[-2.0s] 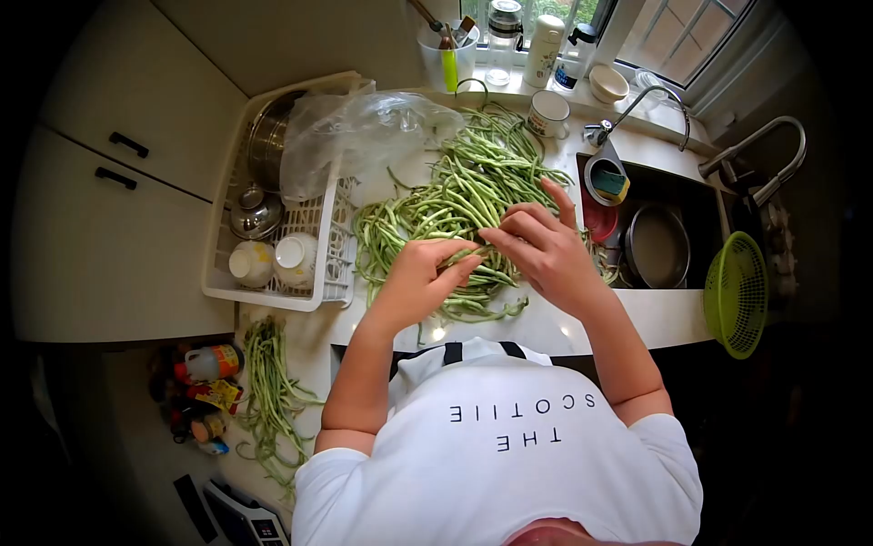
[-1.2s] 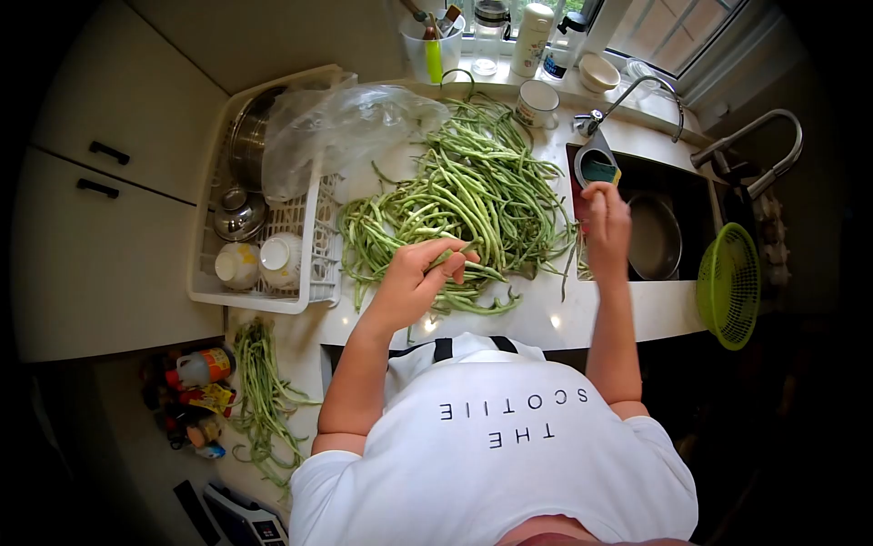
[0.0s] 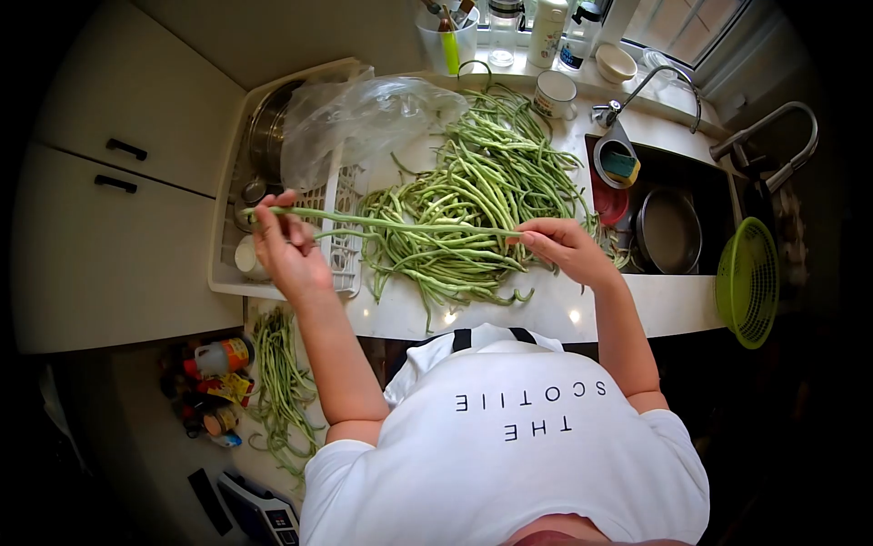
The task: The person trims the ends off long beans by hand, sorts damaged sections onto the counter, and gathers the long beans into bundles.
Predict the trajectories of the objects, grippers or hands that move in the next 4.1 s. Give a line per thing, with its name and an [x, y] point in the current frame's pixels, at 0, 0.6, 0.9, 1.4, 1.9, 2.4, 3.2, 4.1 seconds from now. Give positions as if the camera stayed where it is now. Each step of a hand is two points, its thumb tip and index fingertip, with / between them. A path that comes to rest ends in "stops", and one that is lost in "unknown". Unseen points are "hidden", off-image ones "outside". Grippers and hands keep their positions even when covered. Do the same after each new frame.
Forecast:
bunch of long green beans: [375, 229] [367, 232] [381, 253] [462, 268] [486, 283] [424, 253] [410, 268] [409, 262]
single long green bean: hidden hidden hidden hidden hidden hidden [543, 213] [421, 185]
left hand: [259, 210]/[273, 199] [233, 232]/[225, 216] [317, 217]/[324, 209] [476, 250]/[478, 246] [509, 270]/[506, 267] [394, 205]/[423, 204] [395, 214]/[424, 212] [399, 202]/[426, 197]
right hand: [524, 236]/[510, 243] [539, 245]/[531, 217] [531, 253]/[526, 224] [511, 268]/[502, 254] [553, 229]/[554, 227] [591, 222]/[592, 217] [540, 218]/[540, 199] [476, 289]/[471, 278]

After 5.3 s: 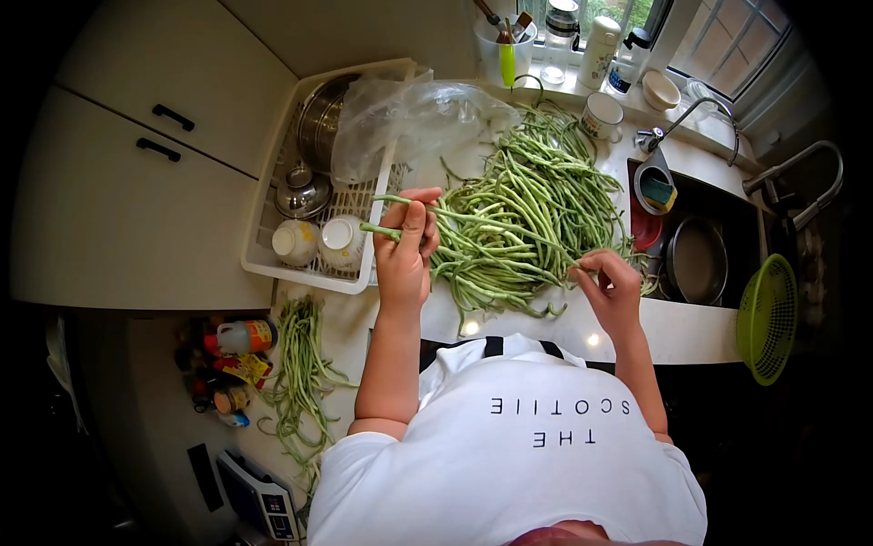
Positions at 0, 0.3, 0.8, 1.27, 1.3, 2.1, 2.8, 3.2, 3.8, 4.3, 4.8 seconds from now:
bunch of long green beans: [439, 251] [430, 253] [424, 247] [420, 253] [420, 253] [425, 258] [419, 243] [479, 250] [435, 257] [437, 255] [442, 255]
single long green bean: [491, 225] [492, 233] [490, 235] [498, 227] [498, 227] [467, 229] [442, 234] [511, 254] [496, 230] [495, 231] [474, 230]
left hand: [414, 205]/[434, 191] [403, 208]/[423, 198] [343, 203]/[364, 194] [336, 209]/[358, 203] [337, 209]/[359, 203] [342, 209]/[366, 204] [313, 217]/[334, 212] [440, 214]/[457, 218] [383, 199]/[400, 198] [366, 206]/[390, 198] [371, 214]/[381, 185]
right hand: [576, 273]/[585, 270] [591, 263]/[592, 255] [610, 272]/[589, 245] [614, 255]/[585, 235] [613, 254]/[584, 236] [543, 262]/[523, 287] [683, 233]/[674, 229] [594, 262]/[598, 225] [568, 246]/[527, 235] [576, 264]/[553, 230] [566, 268]/[567, 253]

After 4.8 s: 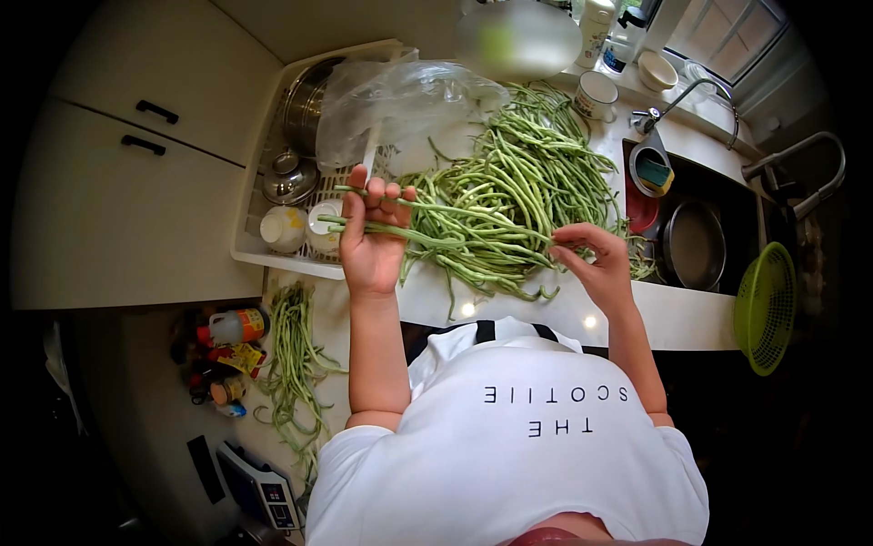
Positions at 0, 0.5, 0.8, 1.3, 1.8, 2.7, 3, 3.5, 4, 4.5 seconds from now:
bunch of long green beans: [423, 239] [390, 237] [389, 248] [401, 247] [463, 246] [507, 263] [486, 252] [447, 240] [413, 250] [518, 259]
single long green bean: hidden hidden hidden [471, 231] [493, 240] [536, 246] [515, 245] [482, 230] [510, 201] [549, 231]
left hand: [349, 198]/[358, 168] [293, 207]/[303, 197] [304, 202]/[326, 187] [380, 203]/[404, 209] [458, 184]/[482, 179] [532, 247]/[534, 253] [493, 213]/[503, 227] [402, 185]/[423, 188] [334, 186]/[345, 172] [541, 233]/[553, 235]
right hand: [556, 251]/[556, 236] [553, 248]/[555, 252] [541, 232]/[539, 223] [514, 227]/[511, 223] [502, 264]/[504, 268] [572, 235]/[579, 235] [665, 233]/[671, 218] [558, 251]/[541, 245] [625, 220]/[617, 207] [545, 231]/[550, 234]

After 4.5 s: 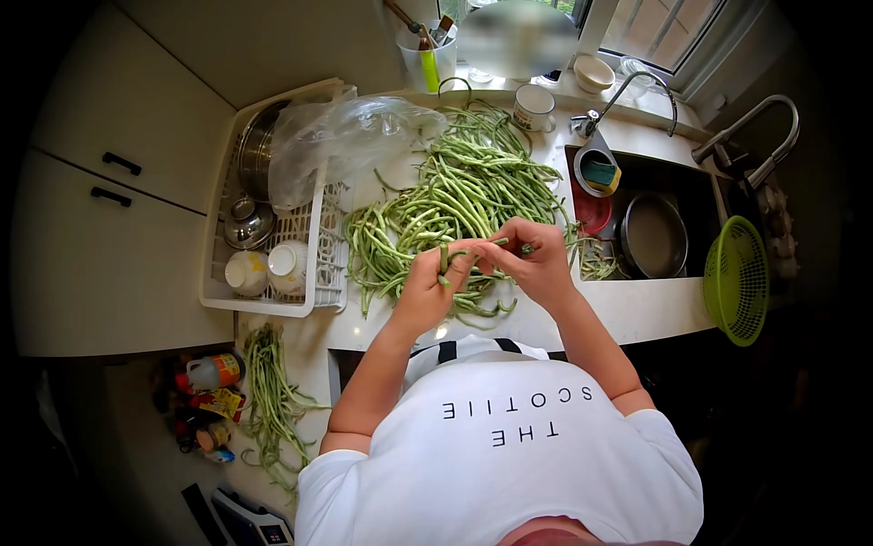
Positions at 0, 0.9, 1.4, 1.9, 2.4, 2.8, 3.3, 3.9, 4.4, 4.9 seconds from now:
bunch of long green beans: [457, 277] [376, 261] [301, 284] [344, 289] [400, 277] [427, 278] [442, 282] [439, 281] [425, 281] [411, 279]
single long green bean: [484, 246] [396, 251] hidden hidden hidden hidden hidden hidden hidden hidden
single long green bean: hidden hidden hidden [442, 240] [435, 267] [445, 246] [458, 255] [466, 254] [456, 262] [464, 247]
left hand: [475, 249]/[490, 249] [300, 227]/[317, 222] [214, 266]/[225, 248] [339, 247]/[360, 252] [389, 226]/[404, 205] [444, 247]/[443, 209] [461, 264]/[463, 261] [449, 251]/[464, 253] [436, 240]/[453, 241] [412, 245]/[416, 238]
right hand: [481, 247]/[488, 249] [476, 283]/[469, 278] [490, 270]/[484, 259] [492, 247]/[492, 247] [477, 291]/[475, 287] [482, 258]/[475, 230] [481, 254]/[478, 245] [599, 211]/[597, 210] [490, 289]/[473, 278] [550, 248]/[542, 229]

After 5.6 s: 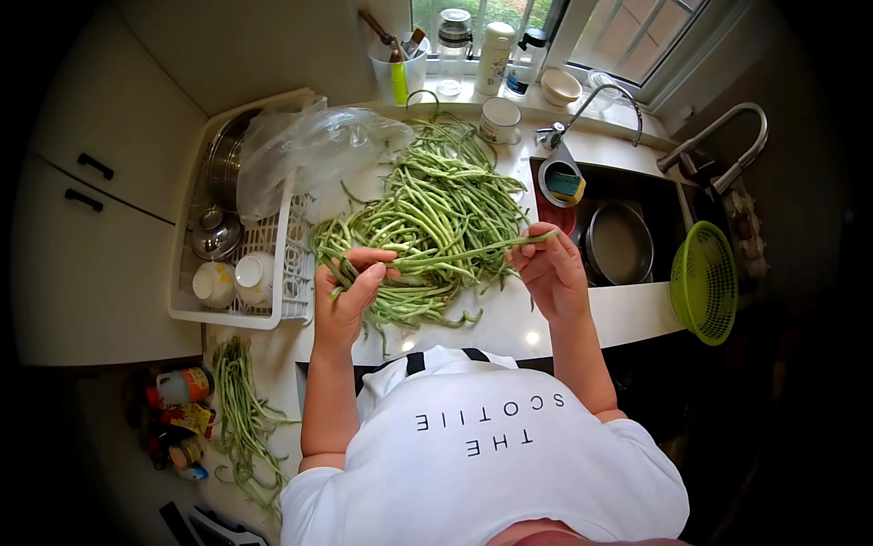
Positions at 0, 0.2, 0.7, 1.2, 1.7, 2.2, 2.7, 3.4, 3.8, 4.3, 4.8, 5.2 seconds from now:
bunch of long green beans: [382, 291] [375, 292] [367, 299] [431, 292] [400, 293] [392, 288] [343, 289] [353, 287] [384, 291] [386, 292] [359, 285] [361, 284]
single long green bean: [457, 255] [452, 253] [437, 262] [453, 269] [419, 270] [419, 277] hidden hidden hidden hidden hidden hidden
single long green bean: hidden hidden hidden hidden hidden hidden hidden [410, 260] [415, 281] [408, 282] hidden hidden
left hand: [377, 266]/[388, 256] [377, 270]/[382, 255] [383, 282]/[386, 266] [454, 283]/[456, 257] [398, 250]/[424, 252] [348, 237]/[377, 227] [256, 241]/[271, 255] [344, 243]/[359, 233] [383, 245]/[400, 232] [361, 240]/[380, 230] [310, 236]/[330, 227] [328, 236]/[342, 225]
right hand: [553, 240]/[530, 225] [551, 239]/[534, 225] [552, 237]/[539, 232] [457, 271]/[457, 262] [438, 297]/[422, 291] [449, 297]/[444, 288] [490, 260]/[485, 255] [450, 248]/[448, 241] [429, 281]/[416, 284] [436, 285]/[417, 303] [467, 255]/[460, 256] [504, 230]/[511, 227]

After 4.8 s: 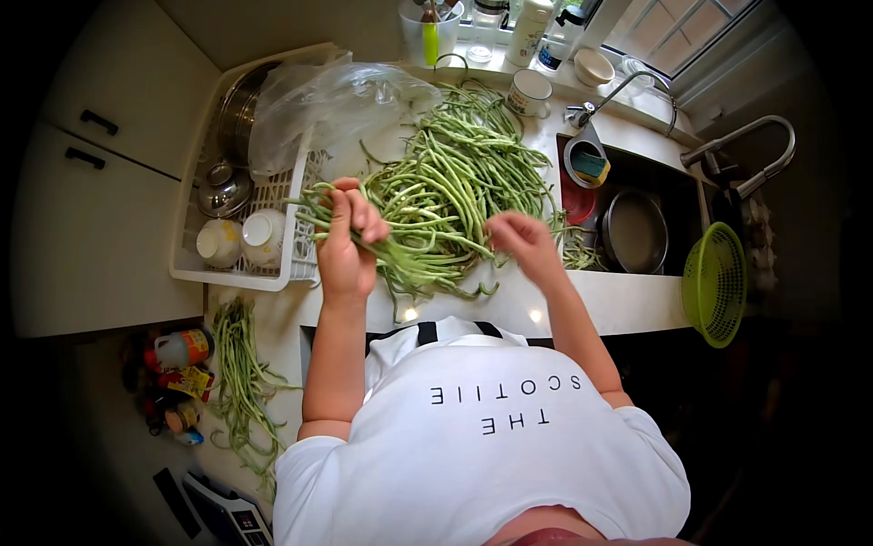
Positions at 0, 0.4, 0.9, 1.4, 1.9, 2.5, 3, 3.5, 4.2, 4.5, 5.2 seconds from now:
bunch of long green beans: [382, 248] [383, 248] [403, 261] [410, 261] [394, 259] [377, 253] [360, 254] [373, 236] [332, 251] [326, 261] [400, 257]
single long green bean: hidden hidden hidden [522, 209] [400, 225] [404, 245] [388, 246] [433, 232] [422, 249] [421, 261] [488, 235]
left hand: [332, 193]/[354, 184] [351, 194]/[366, 183] [403, 208]/[421, 207] [408, 212]/[424, 209] [379, 197]/[401, 179] [350, 197]/[360, 168] [280, 200]/[297, 171] [287, 203]/[302, 170] [212, 229]/[217, 232] [209, 241]/[215, 243] [270, 229]/[284, 231]
right hand: [494, 226]/[486, 226] [529, 204]/[535, 201] [528, 197]/[535, 190] [530, 195]/[517, 188] [453, 300]/[453, 290] [460, 313]/[461, 304] [485, 270]/[499, 263] [484, 251]/[490, 254] [521, 244]/[518, 251] [527, 259]/[529, 264] [599, 220]/[592, 225]

